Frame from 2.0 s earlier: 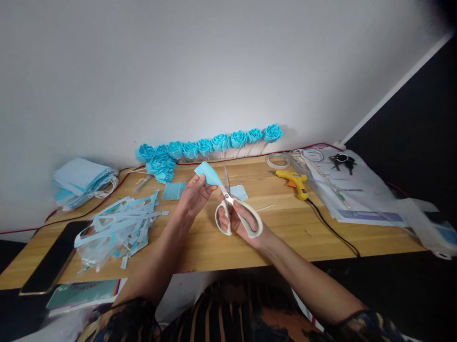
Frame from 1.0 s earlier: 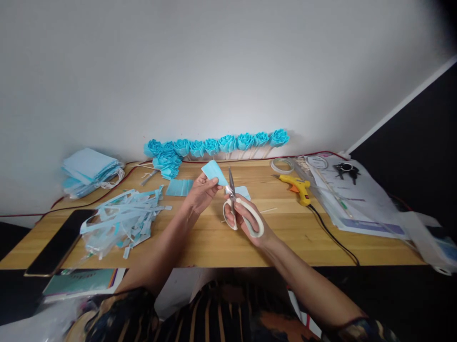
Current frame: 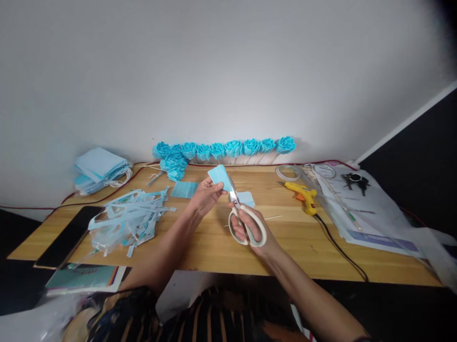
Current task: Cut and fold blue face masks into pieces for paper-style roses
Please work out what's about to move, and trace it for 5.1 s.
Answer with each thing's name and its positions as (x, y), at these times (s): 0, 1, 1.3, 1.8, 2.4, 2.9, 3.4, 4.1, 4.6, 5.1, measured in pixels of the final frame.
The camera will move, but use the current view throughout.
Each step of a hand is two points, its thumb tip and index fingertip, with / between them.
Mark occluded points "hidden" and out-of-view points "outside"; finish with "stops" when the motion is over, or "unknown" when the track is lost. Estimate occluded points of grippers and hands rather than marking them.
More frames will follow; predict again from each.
white-handled scissors: (238, 206) (238, 205) (238, 205) (238, 199) (240, 199) (240, 200) (240, 199) (243, 197) (244, 198) (262, 184)
blue and white mask piece: (220, 177) (218, 179) (217, 179) (221, 180) (222, 182) (222, 182) (222, 183) (229, 187) stops
left hand: (225, 184)/(223, 179) (224, 182)/(222, 182) (224, 180)/(221, 181) (225, 182)/(225, 183) (226, 183)/(225, 184) (222, 180)/(224, 182) (225, 181)/(224, 183) (230, 185)/(229, 187) (230, 185)/(229, 188) (227, 183)/(226, 185)
right hand: (236, 210)/(230, 209) (238, 209)/(229, 208) (238, 208)/(229, 208) (239, 198)/(229, 198) (241, 202)/(230, 202) (241, 202)/(232, 204) (240, 203)/(233, 193) (246, 199)/(236, 185) (246, 201)/(239, 182) (254, 191)/(256, 177)

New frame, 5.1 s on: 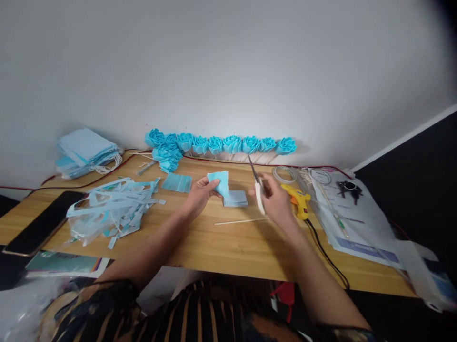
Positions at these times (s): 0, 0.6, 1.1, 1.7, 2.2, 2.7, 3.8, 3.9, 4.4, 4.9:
white-handled scissors: (258, 184) (281, 200) stops
blue and white mask piece: (220, 182) (226, 188) (228, 189) (227, 196) (228, 195) (231, 198) (236, 187) (236, 188) (235, 195) (235, 196)
left hand: (221, 180)/(220, 181) (227, 185)/(227, 186) (225, 181)/(222, 193) (227, 184)/(227, 196) (229, 188)/(226, 197) (233, 195)/(229, 198) (230, 190)/(227, 176) (231, 191)/(228, 176) (230, 197)/(229, 183) (237, 210)/(240, 206)
right hand: (248, 190)/(252, 176) (231, 190)/(234, 184) (247, 179)/(244, 182) (231, 195)/(223, 197) (243, 191)/(233, 182) (237, 187)/(236, 189) (246, 180)/(244, 182) (245, 181)/(243, 183) (241, 188)/(240, 190) (240, 190)/(239, 191)

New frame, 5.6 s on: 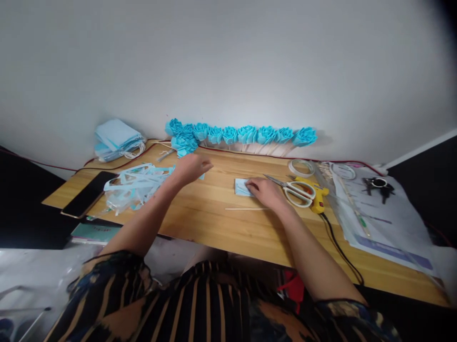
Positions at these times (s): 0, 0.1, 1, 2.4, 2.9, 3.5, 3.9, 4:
blue and white mask piece: (201, 177) (201, 175) (259, 165) (232, 173) (245, 178) (251, 173) stops
left hand: (210, 165)/(208, 168) (205, 171)/(201, 172) (240, 157)/(242, 159) (232, 165)/(231, 153) (245, 175)/(247, 168) (247, 177)/(246, 166) (249, 178)/(248, 171) (248, 178)/(245, 178)
right hand: (249, 186)/(245, 187) (249, 185)/(245, 187) (258, 169)/(256, 166) (241, 189)/(237, 192) (250, 175)/(246, 177) (249, 176)/(255, 159) (257, 171)/(255, 174) (258, 171)/(256, 173)

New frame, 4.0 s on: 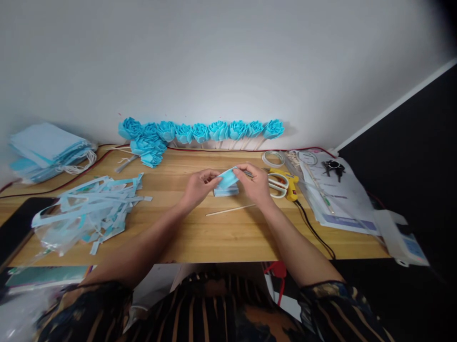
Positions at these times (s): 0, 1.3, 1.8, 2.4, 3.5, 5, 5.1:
blue and white mask piece: (227, 180) (221, 174) (219, 171) (227, 179) (224, 185) (216, 170) (209, 164)
left hand: (225, 178)/(222, 178) (220, 173)/(212, 176) (218, 171)/(214, 172) (226, 181)/(222, 183) (222, 179)/(223, 175) (215, 170)/(211, 168) (209, 164)/(206, 161)
right hand: (234, 170)/(233, 172) (230, 176)/(227, 160) (229, 175)/(225, 161) (233, 171)/(231, 172) (226, 176)/(224, 179) (235, 171)/(228, 158) (245, 171)/(238, 162)

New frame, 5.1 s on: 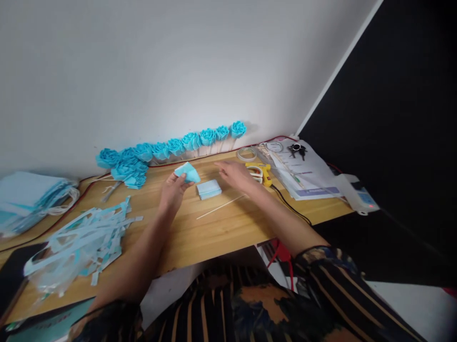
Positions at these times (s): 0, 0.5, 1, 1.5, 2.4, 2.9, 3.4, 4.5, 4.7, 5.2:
white-handled scissors: (253, 173) (243, 171) (214, 186) (212, 188) (208, 181) (209, 184) (209, 185) (210, 188) stops
blue and white mask piece: (188, 173) (179, 170) (179, 169) (182, 170) (188, 171) (188, 172) (188, 172) (187, 171) (186, 171) (183, 173)
left hand: (188, 173)/(186, 171) (179, 170)/(177, 167) (179, 169)/(177, 166) (181, 171)/(180, 166) (187, 172)/(187, 168) (186, 172)/(187, 169) stops
right hand: (223, 172)/(215, 165) (244, 177)/(238, 163) (223, 182)/(206, 194) (218, 185)/(206, 195) (213, 177)/(203, 187) (216, 178)/(207, 189) (215, 182)/(205, 192) (215, 185)/(206, 195) (215, 185)/(207, 197) (213, 185)/(203, 196)

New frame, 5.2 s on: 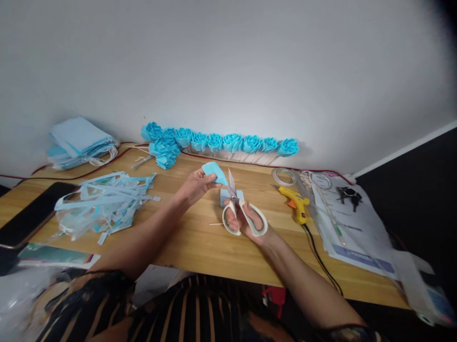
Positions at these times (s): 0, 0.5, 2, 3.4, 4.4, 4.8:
blue and white mask piece: (215, 173) (212, 170) (212, 171) (222, 180) stops
left hand: (219, 175)/(217, 172) (216, 173)/(216, 165) (215, 170)/(215, 172) (223, 179)/(224, 180) (219, 175)/(219, 177) (221, 178)/(222, 180)

